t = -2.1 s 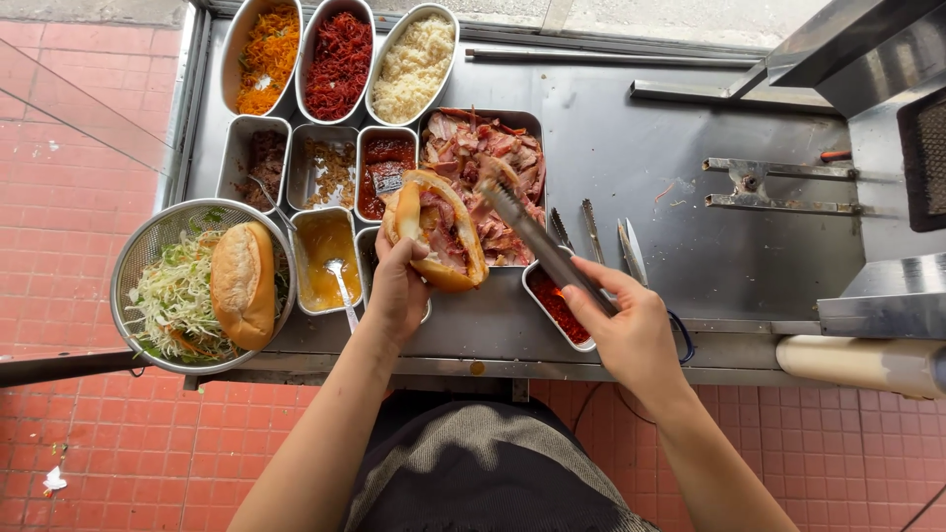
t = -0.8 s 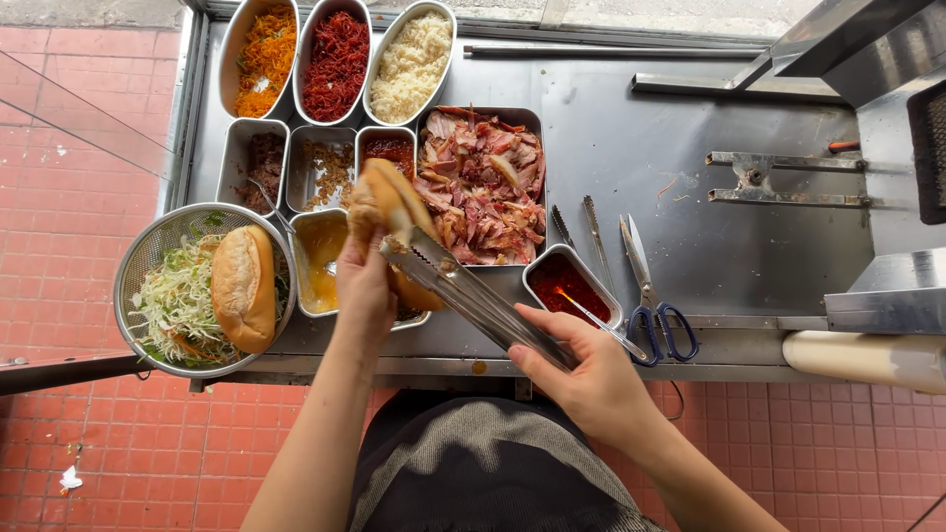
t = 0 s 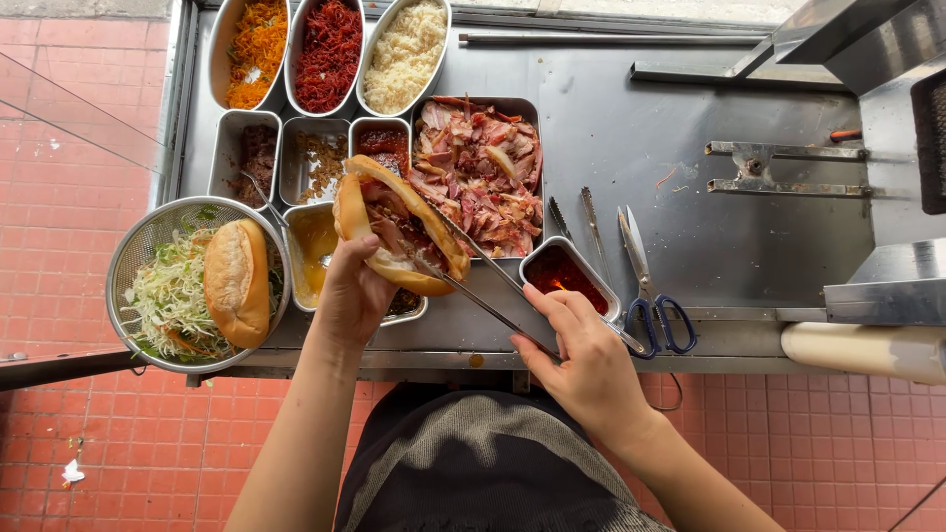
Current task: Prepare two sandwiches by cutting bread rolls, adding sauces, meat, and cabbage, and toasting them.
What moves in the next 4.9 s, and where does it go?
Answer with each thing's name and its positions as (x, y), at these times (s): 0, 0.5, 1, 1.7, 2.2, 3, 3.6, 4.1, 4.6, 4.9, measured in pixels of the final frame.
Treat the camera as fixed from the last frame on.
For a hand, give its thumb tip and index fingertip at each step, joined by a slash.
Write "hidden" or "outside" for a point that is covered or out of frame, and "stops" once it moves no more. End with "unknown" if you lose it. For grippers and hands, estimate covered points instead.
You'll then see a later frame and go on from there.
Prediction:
split bread roll with filling: (401, 226) (405, 213) (401, 207) (397, 242) (406, 239) (381, 247) (311, 372) (313, 380) (296, 373) (312, 350)
metal tongs: (488, 281) (508, 294) (519, 299) (541, 215) (547, 230) (523, 226) (481, 184) (485, 203) stops
metal spoon: (373, 310) (373, 310) (373, 310) (373, 310) (373, 310) (373, 310) (373, 310) (365, 306) (392, 316) (381, 342)
slice of meat: (501, 163) (501, 163) (501, 163) (501, 163) (468, 160) (379, 257) (308, 383) (300, 393) (279, 390) (296, 364)
left hand: (374, 234)/(380, 199) (355, 231)/(385, 195) (408, 235)/(384, 194) (381, 237)/(379, 225) (379, 246)/(399, 235) (347, 262)/(371, 235) (267, 392)/(297, 355) (275, 392)/(296, 358) (260, 391)/(276, 343) (274, 364)/(298, 326)
right hand: (519, 341)/(530, 285) (532, 350)/(547, 290) (544, 357)/(556, 300) (555, 265)/(573, 233) (570, 272)/(577, 239) (540, 281)/(556, 245) (458, 276)/(475, 229) (379, 335)/(378, 321) (447, 322)/(440, 314) (463, 352)/(451, 340)

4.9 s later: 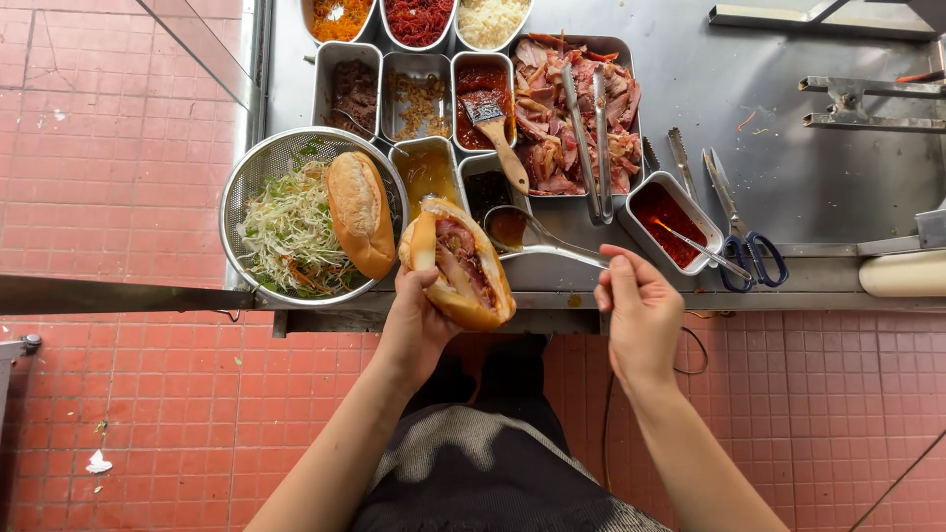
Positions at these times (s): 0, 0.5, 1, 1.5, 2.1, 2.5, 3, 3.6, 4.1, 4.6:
split bread roll with filling: (457, 265) (473, 260) (469, 274) (597, 282) (805, 325) (820, 296) (833, 275) (857, 271) (844, 265) (855, 278)
metal spoon: (553, 244) (504, 228) (546, 229) hidden hidden hidden hidden hidden hidden hidden
white squeeze bottle: (909, 275) (909, 275) (909, 275) (909, 275) (930, 268) outside outside outside (937, 300) (888, 251)
left hand: (431, 273)/(433, 246) (442, 266)/(447, 241) (430, 270)/(466, 258) (587, 275)/(585, 240) (812, 304)/(781, 282) (828, 291)/(795, 252) (844, 262)/(798, 233) (868, 262)/(830, 223) (855, 259)/(810, 222) (862, 267)/(829, 238)
right hand: (617, 259)/(600, 251) (547, 257)/(542, 241) (580, 238)/(572, 227) (706, 332)/(689, 322) outside/(893, 272) outside outside outside outside/(906, 284) (941, 276)/(894, 274)

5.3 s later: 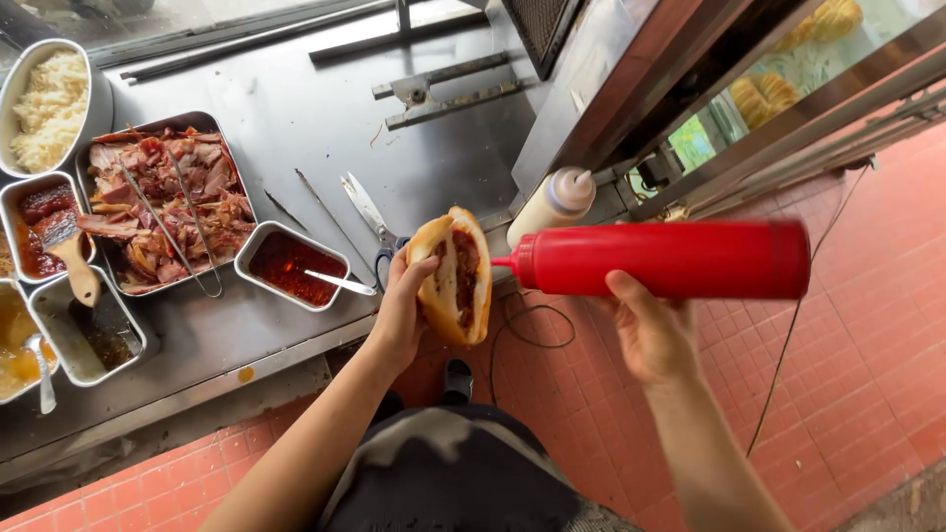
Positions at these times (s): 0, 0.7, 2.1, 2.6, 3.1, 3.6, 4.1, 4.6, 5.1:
split bread roll with filling: (451, 276) (451, 279) (208, 430) outside outside outside outside outside outside
metal tongs: (177, 226) (177, 226) (177, 226) (177, 226) (177, 226) (177, 226) (177, 226) (178, 222) outside
red squeeze bottle: (659, 260) (611, 239) (612, 223) (612, 223) (612, 223) (612, 223) (612, 223) hidden hidden
whole bread roll: outside outside outside outside outside (230, 366) (237, 326) stops
left hand: (428, 261)/(424, 242) (430, 269)/(423, 244) (142, 460)/(188, 404) outside outside outside outside outside outside
right hand: (645, 267)/(650, 229) (546, 265)/(584, 227) (572, 271)/(551, 281) (169, 423)/(174, 412) outside (237, 412)/(237, 367) (240, 364)/(236, 325) (214, 262)/(226, 253) outside

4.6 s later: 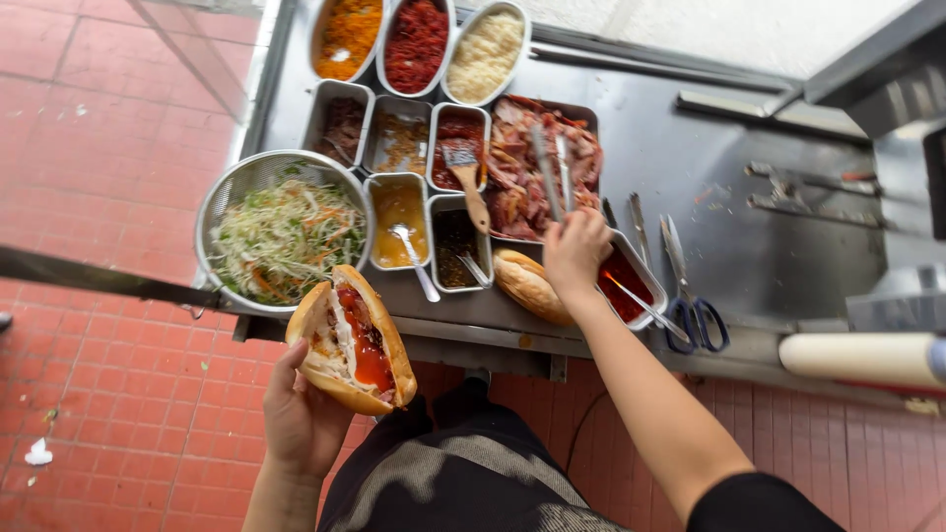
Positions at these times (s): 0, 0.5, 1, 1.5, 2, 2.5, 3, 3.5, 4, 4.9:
split bread roll with filling: (350, 340) (221, 384) (211, 397) (203, 405) (209, 405) (209, 407) (215, 401) (218, 341) (214, 252) (208, 259)
metal tongs: (556, 183) (328, 255) (284, 265) (296, 258) (300, 270) (259, 279) (287, 256) (291, 228) (276, 196) (259, 285)
bunch of shredded cabbage: hidden hidden hidden hidden hidden hidden (243, 233) (215, 208) (203, 221) (208, 254)
left hand: (299, 343)/(335, 319) (160, 409)/(196, 364) (148, 424)/(191, 382) (143, 430)/(188, 384) (145, 429)/(195, 384) (148, 431)/(193, 384) (155, 420)/(199, 377) (171, 350)/(209, 313) (188, 259)/(183, 247) (132, 298)/(176, 243)
right hand: (555, 227)/(566, 224) (359, 293)/(366, 257) (321, 297)/(319, 265) (338, 300)/(342, 255) (338, 299)/(336, 259) (301, 311)/(302, 263) (330, 290)/(329, 244) (332, 254)/(320, 219) (322, 211)/(300, 182) (315, 309)/(290, 277)

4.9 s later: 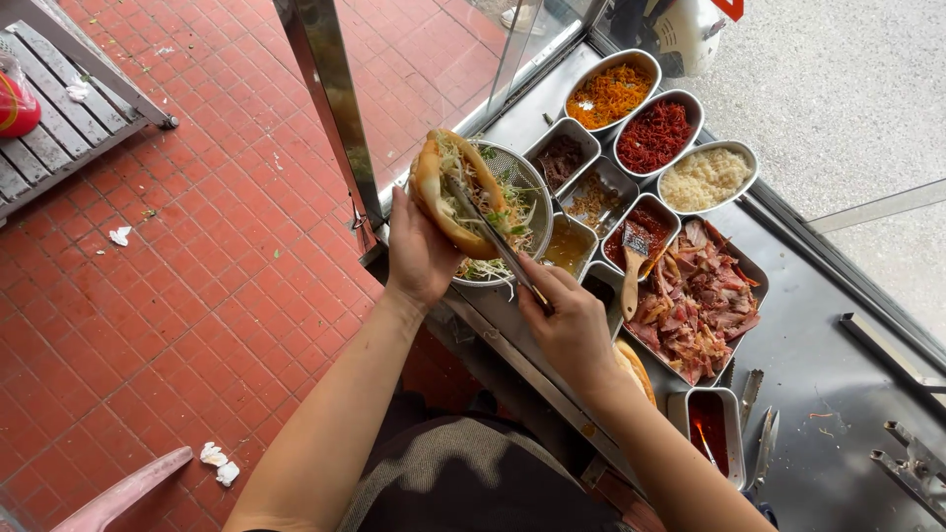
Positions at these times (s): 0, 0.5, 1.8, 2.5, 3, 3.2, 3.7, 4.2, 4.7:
split bread roll with filling: (461, 194) (448, 194) (434, 238) (437, 216) (444, 218) (449, 220) (444, 241) (428, 257) (427, 267)
metal tongs: (497, 242) (561, 259) (486, 299) (557, 327) (566, 303) (565, 282) (507, 294) (551, 201) (568, 215)
bunch of shredded cabbage: (473, 192) (455, 185) (455, 227) hidden hidden hidden (453, 229) (428, 257) (427, 264)
left hand: (400, 186)/(444, 165) (400, 193)/(441, 174) (425, 227)/(448, 212) (416, 193)/(439, 193) (420, 195)/(448, 194) (417, 202)/(454, 195) (390, 229)/(452, 206) (379, 241)/(432, 224) (407, 252)/(429, 240)
right hand: (522, 290)/(523, 253) (567, 333)/(585, 291) (494, 328)/(497, 289) (586, 375)/(584, 333) (583, 348)/(585, 316) (585, 335)/(584, 301) (535, 346)/(532, 301) (570, 240)/(576, 214) (587, 249)/(590, 221)

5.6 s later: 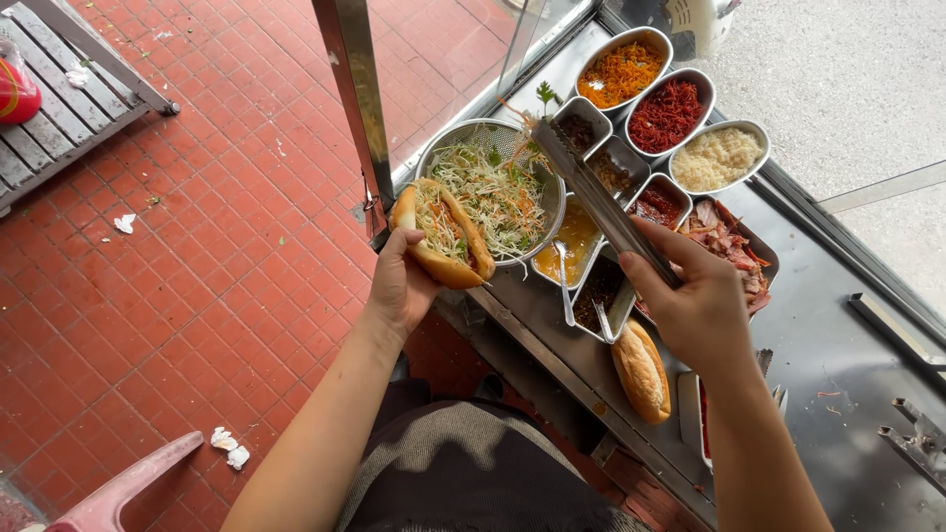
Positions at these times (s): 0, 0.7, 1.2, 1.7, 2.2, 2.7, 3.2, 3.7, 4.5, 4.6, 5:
split bread roll with filling: (442, 233) (437, 252) (452, 226) (439, 223) (410, 269) (291, 379) outside outside outside outside outside
metal tongs: (603, 204) (538, 172) (547, 211) (509, 268) (442, 319) (371, 424) outside outside outside outside outside
bunch of shredded cabbage: (442, 228) (437, 246) (452, 217) (442, 222) (416, 269) (298, 357) outside outside hidden hidden hidden
small tuft of cabbage and herbs: (535, 118) (487, 144) (510, 160) (455, 210) (408, 244) hidden hidden hidden hidden hidden hidden
left hand: (421, 232)/(434, 207) (411, 250)/(430, 222) (432, 228)/(437, 202) (420, 239)/(437, 200) (363, 279)/(394, 240) (255, 394)/(290, 349) outside outside outside outside outside
right hand: (620, 259)/(628, 221) (559, 199)/(560, 179) (589, 263)/(583, 232) (532, 329)/(552, 277) (465, 379)/(468, 335) (389, 455)/(373, 403) outside/(269, 531) outside outside outside outside

